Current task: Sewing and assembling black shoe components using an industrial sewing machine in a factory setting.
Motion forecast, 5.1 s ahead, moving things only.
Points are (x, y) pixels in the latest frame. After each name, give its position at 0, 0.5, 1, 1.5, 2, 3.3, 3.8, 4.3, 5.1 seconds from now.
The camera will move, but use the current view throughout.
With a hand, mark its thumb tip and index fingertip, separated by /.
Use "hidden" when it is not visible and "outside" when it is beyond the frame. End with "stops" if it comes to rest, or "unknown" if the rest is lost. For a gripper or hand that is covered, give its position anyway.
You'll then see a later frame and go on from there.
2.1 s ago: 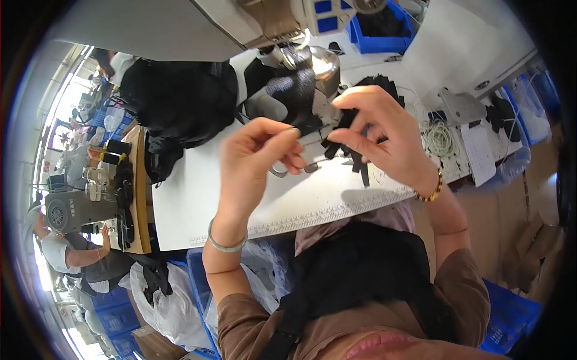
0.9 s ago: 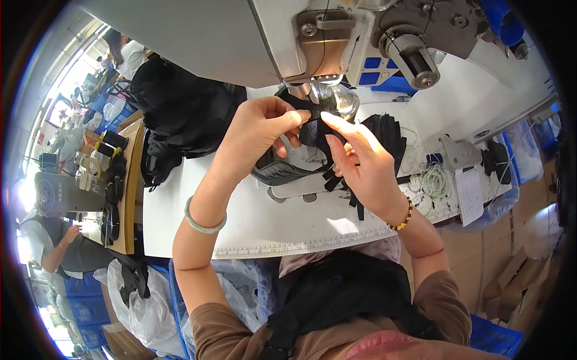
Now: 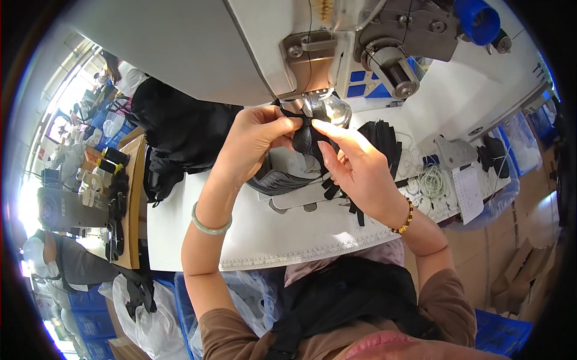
black shoe upper: (293, 160) (292, 157) (295, 158) (299, 163) (294, 170) (233, 218) (232, 246) (161, 165) (162, 175)
black shoe upper: hidden hidden hidden hidden hidden hidden hidden (191, 76) (174, 91)
short black webbing strip: (307, 122) (309, 124) (303, 124) (308, 126) (305, 134) (250, 232) (230, 315) (168, 207) hidden
left hand: (297, 119)/(298, 123) (296, 119)/(301, 116) (292, 112)/(295, 105) (295, 119)/(298, 121) (292, 132)/(289, 139) (226, 219)/(227, 212) (182, 248)/(202, 240) (135, 172)/(137, 167) (168, 120)/(155, 112)
right hand: (323, 151)/(320, 124) (325, 153)/(328, 128) (330, 142)/(345, 131) (334, 143)/(348, 131) (333, 142)/(328, 132) (276, 240)/(255, 244) (249, 309)/(239, 308) (181, 210)/(176, 203) (271, 248)/(256, 240)

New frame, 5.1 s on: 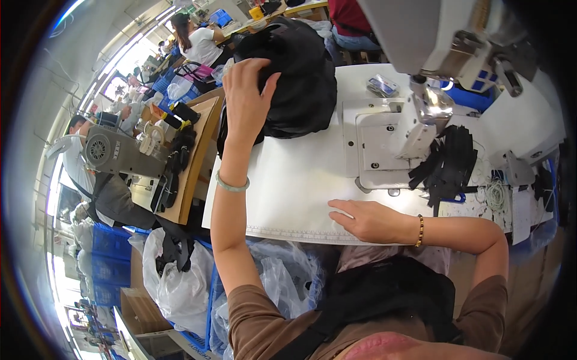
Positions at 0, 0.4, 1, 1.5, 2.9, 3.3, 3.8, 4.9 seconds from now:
black shoe upper: (275, 52) (255, 47) (349, 173) (401, 121) (409, 124) stops
short black webbing strip: hidden hidden hidden hidden (462, 174) (457, 175) (449, 174) (437, 171)
left hand: (277, 73)/(266, 61) (225, 31)/(213, 40) (354, 169)/(355, 178) (399, 86)/(396, 91) (444, 173)/(463, 163) (451, 180)/(461, 166) (442, 174)/(446, 166) (425, 168)/(422, 174)
right hand: (349, 224)/(336, 213) (369, 222)/(360, 211) (391, 195)/(386, 191) (429, 130)/(426, 132) (470, 176)/(469, 175) (464, 177)/(462, 173) (455, 174)/(454, 173) (442, 187)/(443, 164)

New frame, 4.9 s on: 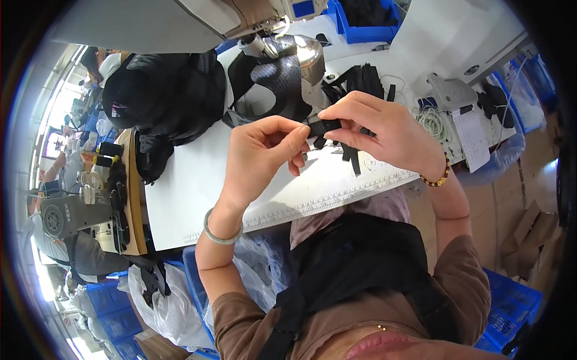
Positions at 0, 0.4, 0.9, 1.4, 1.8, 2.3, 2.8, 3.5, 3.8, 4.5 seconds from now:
black shoe upper: (266, 85) (271, 100) (275, 105) (276, 108) (272, 105) (268, 105) (277, 105) (277, 107) (278, 108) (224, 175)
short black webbing strip: (323, 128) (244, 74) (282, 70) (288, 69) (286, 70) (284, 67) (286, 67) (284, 68) (285, 69) (212, 145)
left hand: (304, 130)/(307, 137) (223, 86)/(232, 94) (264, 71)/(266, 82) (277, 70)/(269, 84) (276, 67)/(272, 77) (272, 65)/(272, 63) (269, 69)/(272, 68) (268, 63)/(267, 69) (268, 66)/(269, 71) (213, 166)/(200, 143)
right hand: (336, 143)/(326, 117) (292, 88)/(301, 79) (305, 103)/(303, 75) (308, 103)/(296, 67) (306, 102)/(294, 72) (305, 99)/(293, 67) (305, 92)/(321, 71) (306, 89)/(322, 76) (314, 87)/(330, 70) (227, 147)/(223, 134)

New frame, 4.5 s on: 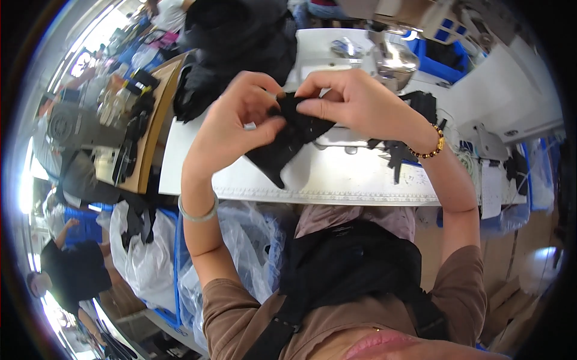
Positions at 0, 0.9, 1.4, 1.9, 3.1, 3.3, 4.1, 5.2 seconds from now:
black shoe upper: (287, 137) (273, 135) (261, 145) (188, 96) (192, 100) stops
black shoe upper: hidden hidden hidden (247, 16) (163, 21) (285, 142) (344, 81) (350, 76)
short black webbing strip: (288, 103) (294, 146) (257, 201) (188, 146) hidden hidden hidden hidden
left hand: (280, 123)/(276, 96) (285, 147)/(292, 139) (226, 170)/(252, 155) (156, 100)/(157, 95) (123, 68)/(111, 42) (292, 136)/(270, 112) (339, 39)/(339, 44) (422, 149)/(419, 134)
right hand: (306, 110)/(302, 97) (324, 167)/(293, 166) (279, 205)/(269, 193) (199, 150)/(199, 147) (318, 153)/(304, 98) (313, 167)/(302, 163) (374, 88)/(374, 90) (446, 115)/(448, 113)

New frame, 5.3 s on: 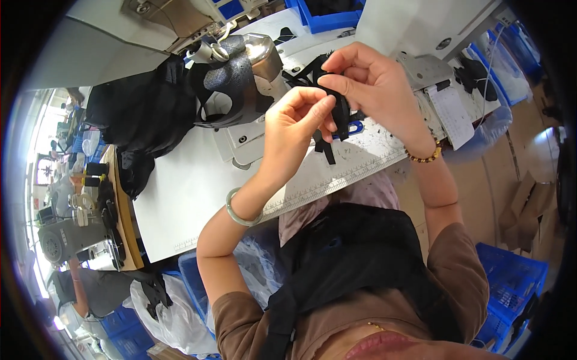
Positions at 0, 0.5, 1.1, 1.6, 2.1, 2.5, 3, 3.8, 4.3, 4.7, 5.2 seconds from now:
black shoe upper: (230, 90) (230, 90) (230, 90) (230, 90) (230, 90) (230, 90) (243, 112) (244, 118) (239, 115) stops
short black webbing strip: (339, 108) (313, 113) (311, 121) (293, 118) (288, 130) (280, 122) (211, 74) (241, 70) stops
left hand: (330, 103)/(329, 99) (290, 112)/(294, 102) (305, 120)/(305, 103) (284, 121)/(287, 110) (271, 136)/(275, 138) (265, 127)/(268, 128) (194, 87)/(202, 88) (228, 76)/(229, 87) (226, 71)/(233, 73) (225, 68)/(231, 68) (223, 67)/(227, 68)
right hand: (328, 81)/(329, 72) (323, 111)/(319, 110) (314, 116)/(314, 109) (302, 123)/(308, 111) (295, 145)/(286, 121) (286, 137)/(277, 113) (262, 84)/(278, 75) (266, 101)/(251, 67) (263, 97)/(248, 70) (260, 99)/(246, 66) (261, 99)/(258, 71)

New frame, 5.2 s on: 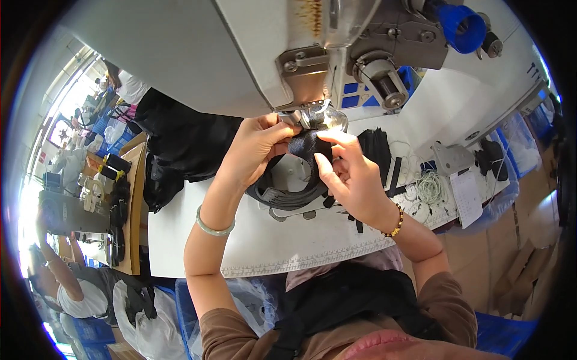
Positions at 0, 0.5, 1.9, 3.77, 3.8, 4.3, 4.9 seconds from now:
black shoe upper: (291, 168) (294, 167) (224, 228) (160, 175) stops
black shoe upper: hidden hidden hidden (186, 104) (186, 104) (183, 98) (91, 147)
short black webbing strip: (307, 132) (302, 131) (224, 213) hidden hidden hidden hidden
left hand: (292, 124)/(295, 127) (291, 119)/(294, 121) (242, 258)/(255, 262) (140, 182)/(143, 181) (141, 180)/(144, 181) (168, 126)/(154, 104) (57, 165)/(55, 168)
right hand: (320, 165)/(324, 140) (324, 161)/(338, 149) (228, 212)/(228, 205) (183, 224)/(170, 216) (182, 224)/(165, 215) (238, 244)/(220, 241) (284, 223)/(270, 210)

